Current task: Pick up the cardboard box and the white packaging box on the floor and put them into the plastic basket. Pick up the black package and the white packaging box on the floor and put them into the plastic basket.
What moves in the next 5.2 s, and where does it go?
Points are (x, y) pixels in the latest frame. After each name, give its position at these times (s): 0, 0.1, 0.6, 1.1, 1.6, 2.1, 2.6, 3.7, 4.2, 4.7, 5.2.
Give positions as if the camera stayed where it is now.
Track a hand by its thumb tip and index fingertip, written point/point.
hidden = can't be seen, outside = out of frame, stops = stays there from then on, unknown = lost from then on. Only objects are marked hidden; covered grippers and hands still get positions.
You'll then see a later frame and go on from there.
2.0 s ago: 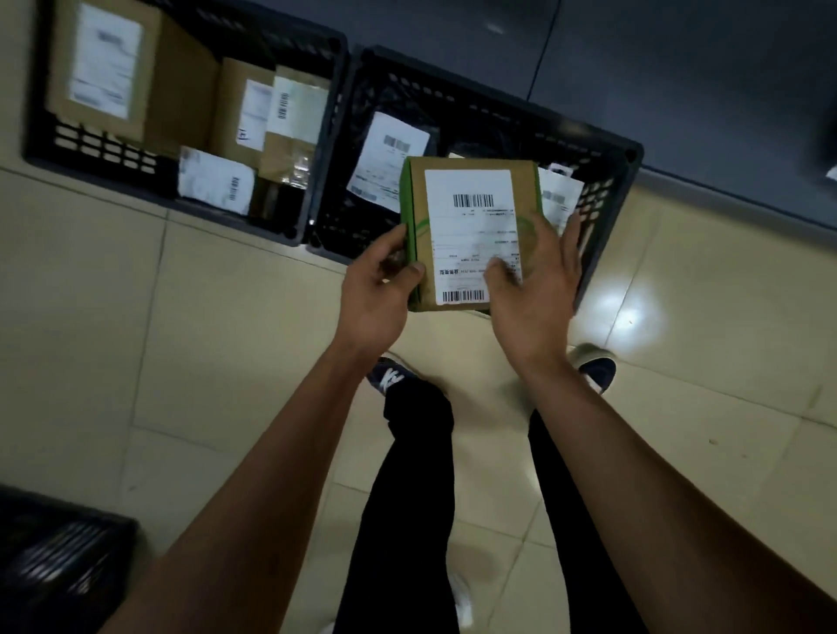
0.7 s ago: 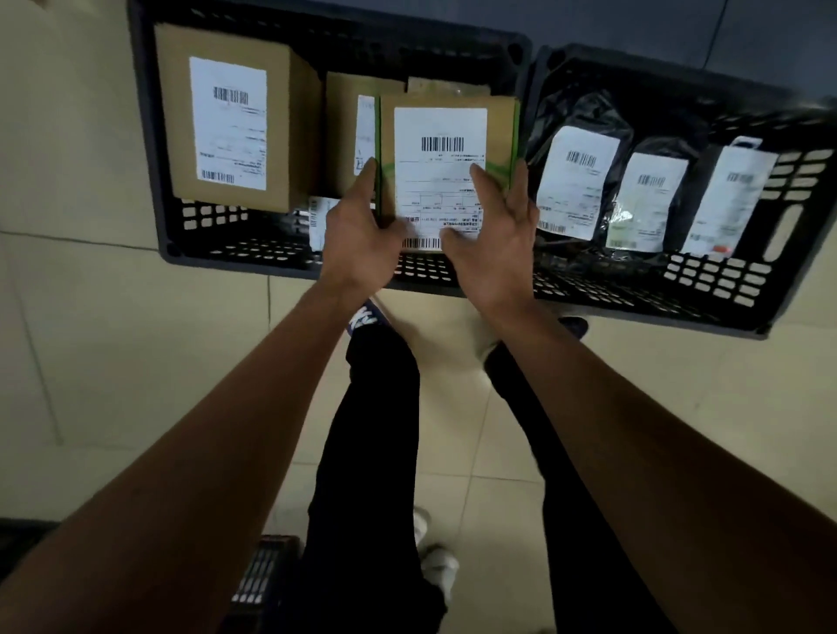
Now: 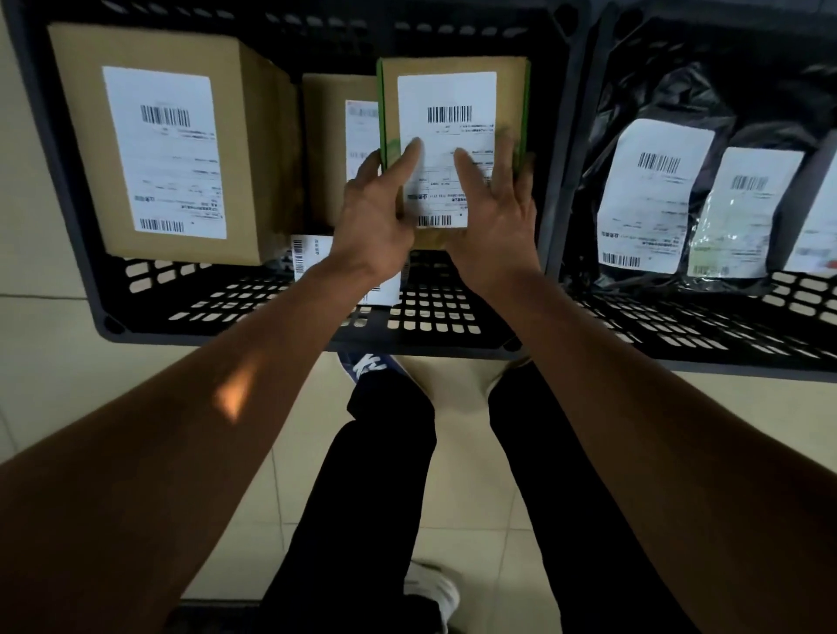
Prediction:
cardboard box with green edges: (452, 148) (461, 149) (461, 159) (481, 172) (481, 172) (481, 172) (481, 172) hidden hidden hidden hidden
left hand: (401, 222)/(411, 150) (400, 224)/(419, 148) (410, 202)/(413, 163) (665, 431)/(640, 305) unknown
right hand: (449, 235)/(463, 156) (455, 234)/(470, 159) (478, 244)/(484, 192) (776, 457)/outside unknown

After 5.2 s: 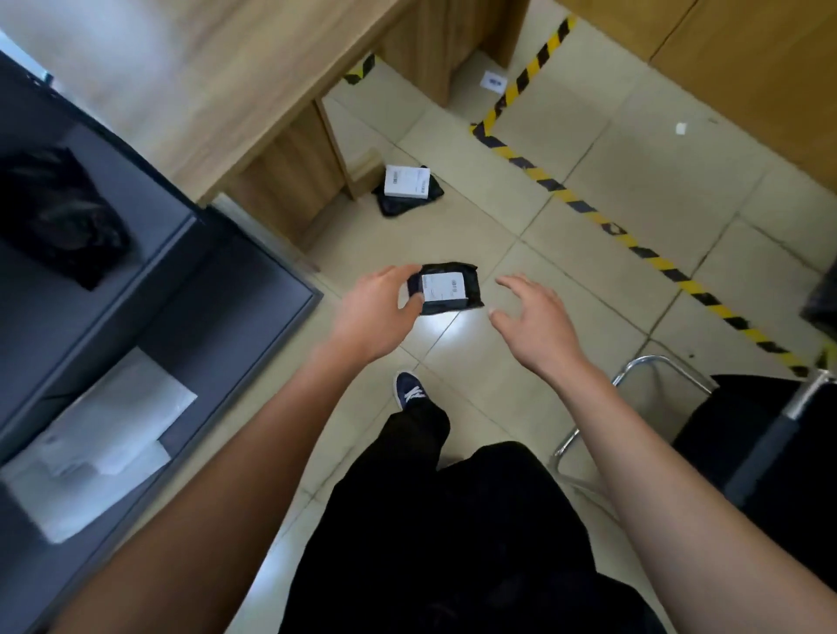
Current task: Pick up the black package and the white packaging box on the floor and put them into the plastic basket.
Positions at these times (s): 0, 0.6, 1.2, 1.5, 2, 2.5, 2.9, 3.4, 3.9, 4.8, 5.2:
flat black package with white label: (445, 288) (445, 288) (445, 288) (445, 288) (445, 288) (445, 288) (445, 288) (445, 288) (445, 288) (435, 253) (430, 249)
left hand: (418, 292)/(416, 264) (499, 208)/(480, 193) (501, 215)/(479, 211) (493, 205)/(470, 209) (512, 189)/(495, 201) (497, 244)/(478, 254) (469, 268)/(449, 282) (456, 258)/(434, 273) (445, 237)/(420, 252) (446, 240)/(421, 248) (440, 236)/(416, 245)
right hand: (495, 310)/(500, 279) (567, 186)/(553, 167) (543, 160)/(522, 150) (512, 136)/(490, 132) (501, 143)/(481, 147) (496, 190)/(482, 196) (459, 217)/(447, 223) (446, 216)/(433, 217) (434, 190)/(419, 183) (437, 199)/(420, 185) (437, 203)/(419, 190)

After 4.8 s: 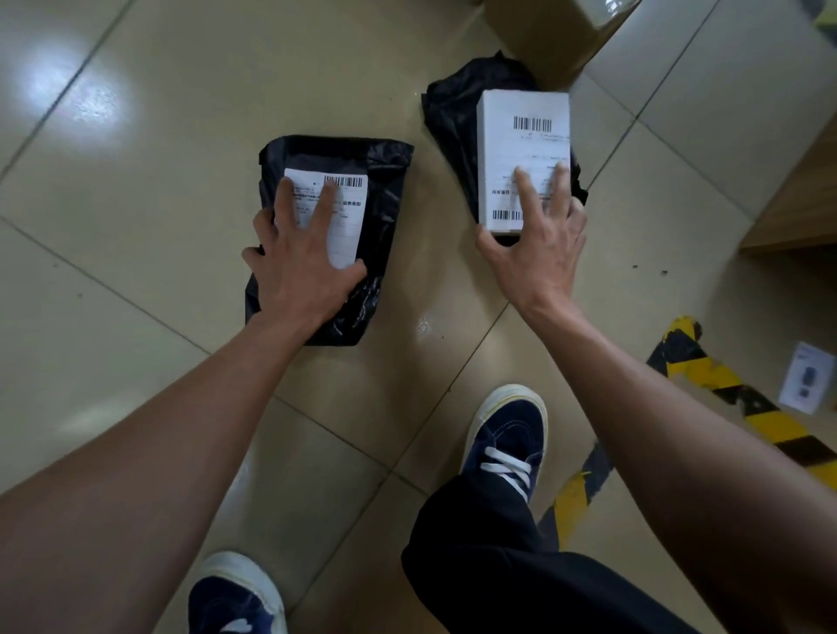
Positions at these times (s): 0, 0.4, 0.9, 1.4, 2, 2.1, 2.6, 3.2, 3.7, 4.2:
flat black package with white label: (327, 235) (324, 211) (219, 219) hidden hidden hidden hidden hidden hidden hidden
white packaging box: (524, 162) (508, 147) (502, 80) hidden hidden hidden hidden hidden hidden hidden
left hand: (364, 264)/(327, 185) (365, 242)/(324, 160) (305, 272)/(201, 117) unknown
right hand: (482, 228)/(522, 173) (469, 225)/(507, 162) (461, 250)/(503, 105) unknown

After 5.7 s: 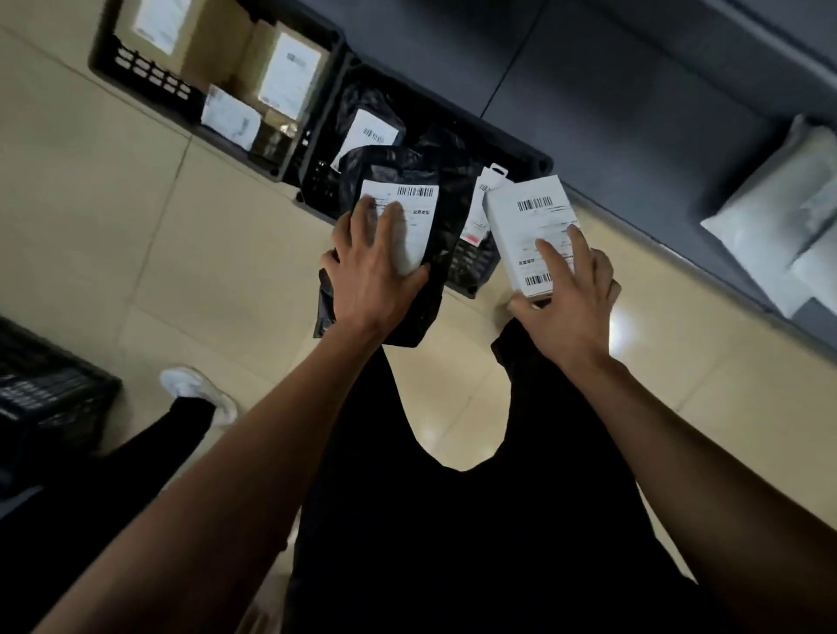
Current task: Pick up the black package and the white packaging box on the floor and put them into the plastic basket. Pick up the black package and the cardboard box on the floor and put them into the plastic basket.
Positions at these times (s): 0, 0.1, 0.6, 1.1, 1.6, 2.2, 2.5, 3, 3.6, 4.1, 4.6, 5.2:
flat black package with white label: (395, 241) (386, 226) (402, 199) (423, 183) (425, 182) (425, 184) (425, 182) (435, 175) (435, 175) hidden hidden hidden
white packaging box: (536, 237) (514, 228) (470, 233) (477, 221) (483, 207) (483, 202) (483, 203) (492, 196) (492, 196) hidden hidden hidden
left hand: (433, 261)/(392, 209) (415, 249)/(384, 195) (416, 220)/(407, 177) (436, 201)/(433, 165) (442, 206)/(435, 160) (425, 227)/(434, 190) (421, 222)/(434, 191) (425, 202)/(438, 175) (689, 382)/(715, 338) outside outside outside
right hand: (518, 299)/(542, 248) (488, 284)/(520, 241) (442, 258)/(471, 240) (447, 242)/(472, 226) (450, 226)/(476, 209) (456, 244)/(474, 207) (462, 246)/(473, 209) (493, 245)/(513, 221) (651, 424)/(677, 419) outside outside outside

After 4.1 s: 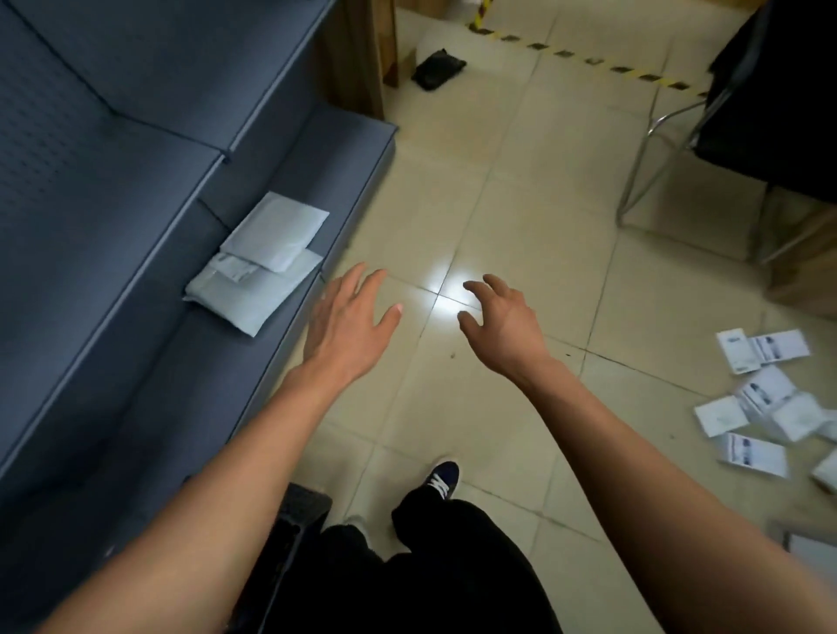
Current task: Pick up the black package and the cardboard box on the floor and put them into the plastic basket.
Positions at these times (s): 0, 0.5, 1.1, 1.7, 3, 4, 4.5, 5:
left hand: (396, 304)/(380, 273) (448, 218)/(437, 182) (466, 60)/(455, 44) outside outside outside outside (489, 31)/(479, 42)
right hand: (465, 313)/(470, 282) (524, 217)/(533, 188) (514, 66)/(520, 51) outside outside outside outside (474, 21)/(458, 27)

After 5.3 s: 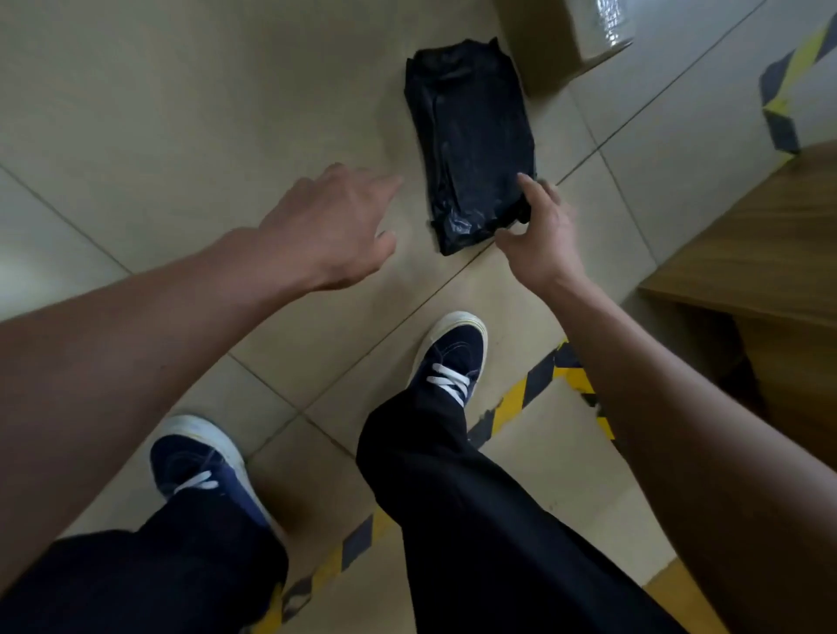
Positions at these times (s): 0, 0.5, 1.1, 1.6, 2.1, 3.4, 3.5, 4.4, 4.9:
crumpled black package: (471, 141) (471, 145) (453, 164) (433, 155) (423, 137) (376, 134) (377, 131) (370, 102) (370, 101)
small taped cardboard box: (562, 34) (562, 34) (562, 34) (562, 34) (562, 34) (562, 34) (542, 32) (516, 41) (516, 41)
left hand: (389, 229)/(386, 187) (451, 199)/(463, 161) (420, 210)/(427, 185) (431, 172)/(436, 152) (421, 123)/(423, 115) (403, 200)/(409, 150) (403, 196)/(411, 145) (401, 172)/(406, 119) (398, 171)/(405, 118)
right hand: (502, 234)/(524, 173) (488, 201)/(531, 161) (468, 219)/(508, 197) (461, 182)/(453, 174) (453, 187)/(445, 130) (526, 108)/(541, 39) (538, 92)/(569, 15) (486, 173)/(491, 102) (495, 164)/(513, 90)

